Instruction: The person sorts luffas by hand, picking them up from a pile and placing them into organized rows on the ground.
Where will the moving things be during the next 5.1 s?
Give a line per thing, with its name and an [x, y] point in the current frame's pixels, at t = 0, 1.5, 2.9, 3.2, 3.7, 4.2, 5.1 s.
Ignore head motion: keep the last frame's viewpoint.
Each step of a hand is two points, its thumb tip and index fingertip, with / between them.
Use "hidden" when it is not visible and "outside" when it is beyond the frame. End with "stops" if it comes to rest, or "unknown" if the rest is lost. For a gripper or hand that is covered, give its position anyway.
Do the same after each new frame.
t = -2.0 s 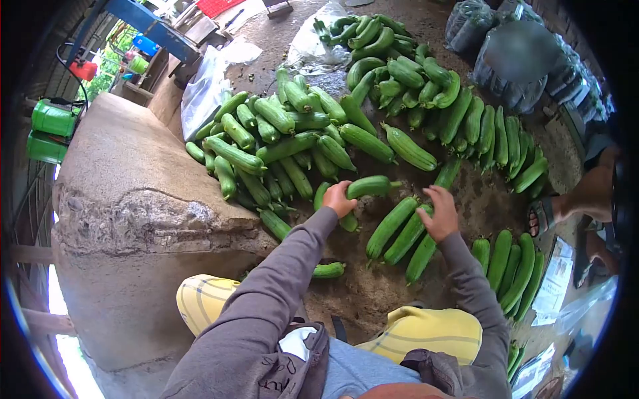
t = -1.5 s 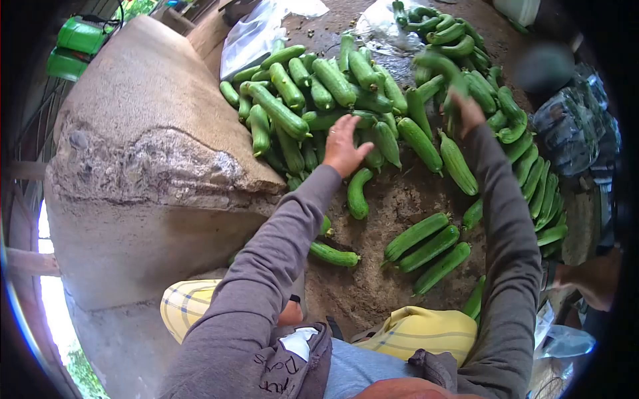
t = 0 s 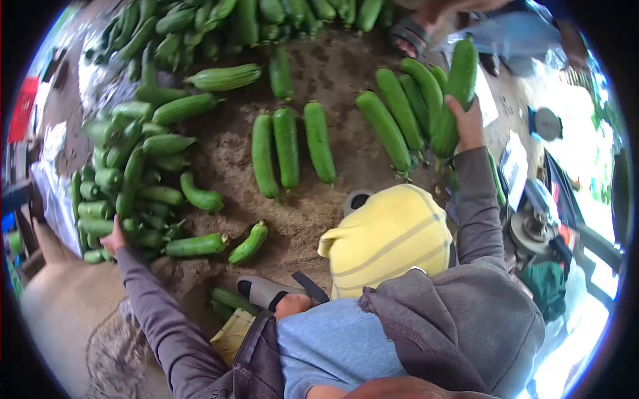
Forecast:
long slender green luffa: [130, 184] [419, 92] [417, 101] stops
straight green luffa: hidden [133, 172] [408, 100] [357, 119] stops
thick light green luffa: [196, 245] [196, 245] [196, 245] [196, 245] [196, 245] [191, 214] [277, 155]
left hand: [118, 216]/[103, 237] [137, 201]/[117, 190] [152, 183]/[128, 172] [148, 216]/[124, 216] [188, 233]/[178, 219] [201, 224]/[193, 209] [178, 187]/[166, 195]
right hand: [442, 97]/[454, 87] [427, 119]/[436, 102] [401, 131]/[421, 113] [356, 148]/[374, 127] [347, 140]/[351, 118] [281, 158]/[271, 150] [307, 153]/[302, 137]

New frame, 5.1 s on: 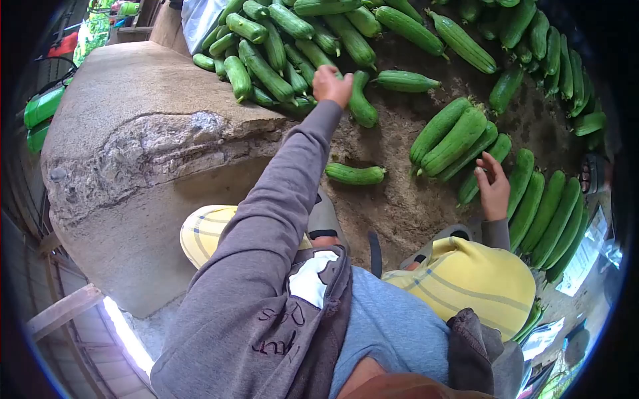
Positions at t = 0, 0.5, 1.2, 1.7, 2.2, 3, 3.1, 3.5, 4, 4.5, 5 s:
straight green luffa: [318, 58] [318, 60] [396, 77] [490, 170] [484, 161] stops
thick green luffa: [350, 39] [350, 39] [350, 39] [350, 39] [349, 39] [343, 51] [356, 59] [498, 125] [552, 208] [546, 213] [546, 213]
long dark green luffa: hidden hidden hidden hidden [319, 32] [319, 32] [319, 32] [317, 31] [315, 30] [313, 29] [396, 70]
left hand: [352, 77]/[334, 72] [344, 73]/[301, 59] [389, 116]/[401, 105] [432, 115]/[429, 98] [354, 45]/[334, 48] [339, 58]/[338, 62] [349, 74]/[350, 69] [455, 164]/[462, 120] [337, 50]/[324, 50] [328, 39]/[326, 46] [402, 110]/[417, 104]
right hand: [479, 169]/[485, 154] [466, 160]/[469, 145] [460, 134]/[458, 118] [482, 171]/[489, 167] [502, 176]/[510, 164] [527, 157]/[521, 141] [507, 141]/[498, 126] [488, 148]/[493, 128] [533, 232]/[552, 232] [545, 218]/[557, 207] [465, 118]/[463, 103]

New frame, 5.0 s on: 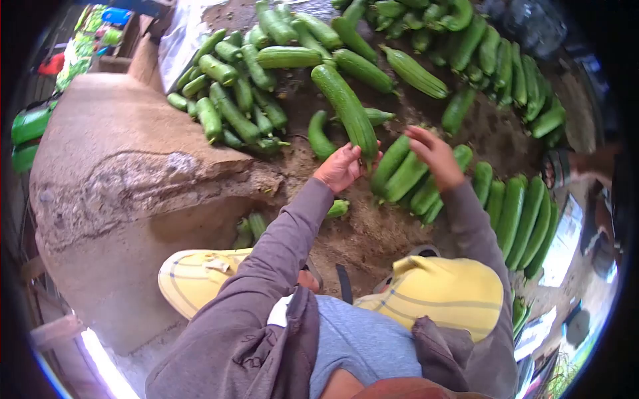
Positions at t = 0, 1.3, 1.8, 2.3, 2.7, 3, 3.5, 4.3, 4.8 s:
long dark green luffa: [345, 110] [504, 212] [504, 212] hidden hidden hidden hidden hidden hidden
medium green luffa: [258, 67] [257, 69] [277, 99] [432, 175] [464, 203] [459, 200] stops
left hand: [356, 145]/[371, 137] [278, 83]/[259, 91] [280, 116]/[291, 116] [416, 205]/[420, 192] [348, 133]/[344, 108] [357, 132]/[357, 102] [363, 127]/[380, 105] [243, 85]/[219, 90] [238, 74]/[241, 75]
right hand: [415, 144]/[413, 130] [496, 209]/[508, 192] [444, 176]/[445, 159] [433, 177]/[437, 160] [456, 211]/[478, 202] [472, 189]/[490, 172] [404, 139]/[407, 110] [371, 53]/[365, 51] [424, 118]/[415, 112]

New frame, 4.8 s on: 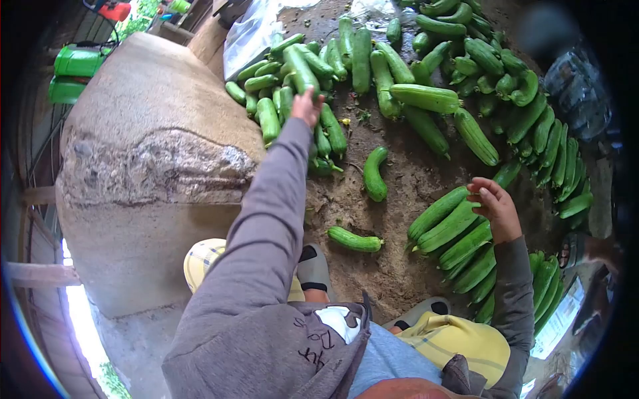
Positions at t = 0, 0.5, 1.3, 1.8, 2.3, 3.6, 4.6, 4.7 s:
long narrow-waisted luffa: [302, 73] [497, 197] [489, 383] hidden hidden hidden hidden hidden
long dark green luffa: [296, 124] [296, 124] [286, 114] [405, 102] [510, 246] hidden hidden hidden
medium green luffa: [308, 98] [308, 98] [308, 98] [308, 98] [308, 98] [345, 104] [497, 272] [496, 273]
left hand: [312, 88]/[314, 90] [392, 165]/[380, 134] [304, 122]/[285, 118] [402, 123]/[416, 105] [425, 175]/[425, 152] [347, 131]/[357, 129] [318, 114]/[302, 93] [304, 112]/[286, 94]
right hand: [480, 189]/[473, 180] [500, 196]/[493, 187] [470, 391]/[486, 394] [538, 276]/[546, 263] [484, 285]/[502, 272] [486, 234]/[491, 220] [493, 273]/[516, 269] [504, 277]/[524, 269]

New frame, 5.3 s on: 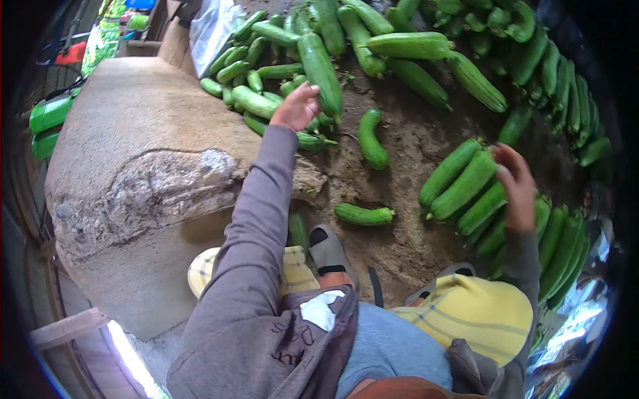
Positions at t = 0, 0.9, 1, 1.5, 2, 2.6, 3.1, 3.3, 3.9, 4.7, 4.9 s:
thick dark green luffa: [319, 75] [509, 226] [502, 224] stops
plump light green luffa: [257, 103] [257, 103] [257, 103] [258, 98] [505, 155] [553, 253] [570, 252] hidden hidden hidden hidden
thick pale green luffa: [408, 46] [408, 46] [408, 46] [408, 46] [408, 46] [408, 46] [408, 46] [408, 46] [409, 48] [529, 95] [597, 114]
left hand: [318, 87]/[325, 78] [275, 81]/[264, 84] [279, 79]/[261, 83] [271, 93]/[251, 102] [484, 192]/[492, 140] [447, 176]/[430, 154] [447, 190]/[437, 179] [441, 179]/[430, 169] [401, 139]/[395, 108] [510, 89]/[504, 96] [468, 84]/[446, 72]
right hand: [500, 168]/[500, 146] [504, 237]/[533, 223] [504, 232]/[533, 219] [523, 226]/[541, 207] [513, 175]/[505, 150] [534, 270]/[561, 268] [554, 260]/[570, 252] [556, 223]/[570, 209] [437, 65]/[439, 41] [535, 128]/[534, 105] [584, 133]/[598, 130]

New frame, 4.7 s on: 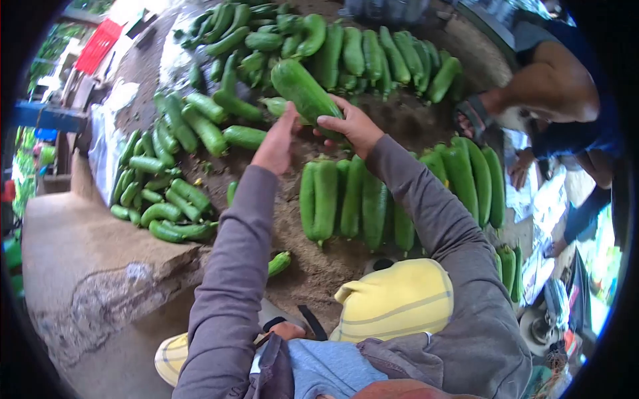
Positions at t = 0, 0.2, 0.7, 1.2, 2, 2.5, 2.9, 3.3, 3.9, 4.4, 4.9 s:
thick pale green luffa: [309, 97] [400, 50] [430, 63] stops
pale ridged luffa: [279, 107] [279, 107] [279, 107] [295, 103] [388, 52] [413, 53] [417, 56] [417, 56] [417, 56] [417, 56] hidden
thick dark green luffa: [246, 138] [246, 138] [253, 138] [253, 149] [252, 165] [260, 140] [289, 125] [271, 141] [272, 131] [357, 54] [351, 45]
short dark green luffa: [347, 122] [347, 122] [347, 122] [347, 122] [347, 122] [347, 122] [343, 121] [360, 84] [360, 51] hidden hidden
left hand: [288, 106]/[300, 111] [275, 122]/[263, 122] [257, 138]/[253, 148] [249, 152]/[255, 154] [249, 171]/[256, 169] [260, 154]/[266, 143] [290, 140]/[294, 127] [271, 153]/[276, 142] [274, 144]/[278, 131] [270, 153]/[258, 141] [246, 205]/[223, 200]
right hand: [323, 117]/[325, 98] [395, 76]/[416, 61] [404, 67]/[406, 51] [310, 108]/[308, 102] [405, 64]/[394, 68] [407, 61]/[424, 52] [337, 131]/[338, 105] [369, 87]/[361, 57] [333, 81]/[336, 70] [358, 60]/[375, 54] [332, 72]/[335, 53]

